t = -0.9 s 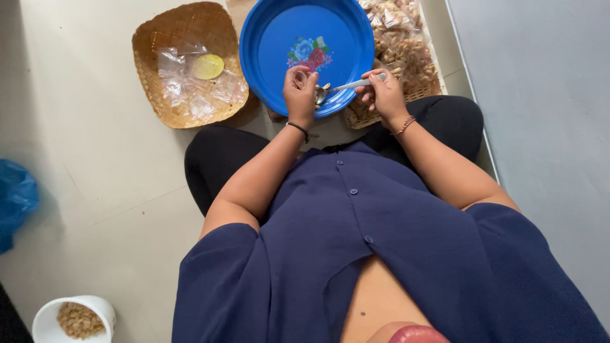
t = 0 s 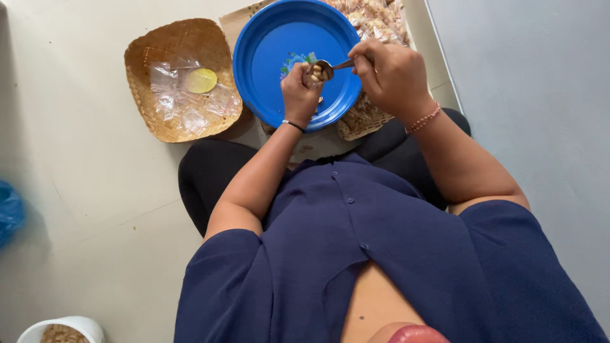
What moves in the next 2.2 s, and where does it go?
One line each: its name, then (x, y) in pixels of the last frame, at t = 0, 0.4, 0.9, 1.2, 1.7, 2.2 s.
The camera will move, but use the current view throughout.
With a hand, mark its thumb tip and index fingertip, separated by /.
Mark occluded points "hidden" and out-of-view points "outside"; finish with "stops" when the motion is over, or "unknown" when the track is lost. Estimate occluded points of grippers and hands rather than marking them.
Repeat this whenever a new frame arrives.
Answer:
metal spoon: (343, 65) (340, 70) (333, 74) (329, 19) (329, 65) (347, 76)
small clear plastic bag: (310, 77) (308, 80) (309, 84) (285, 80) (267, 78) (279, 83)
spoonful of peanuts: (318, 72) (308, 79) (309, 85) (285, 80) (267, 79) (280, 84)
left hand: (318, 73)/(313, 78) (318, 81)/(314, 74) (321, 80)/(312, 79) (299, 72)/(290, 78) (279, 67)/(272, 74) (293, 74)/(285, 80)
right hand: (359, 53)/(354, 52) (363, 57)/(357, 57) (349, 74)/(343, 74) (366, 15)/(356, 17) (356, 47)/(349, 51) (381, 64)/(373, 66)

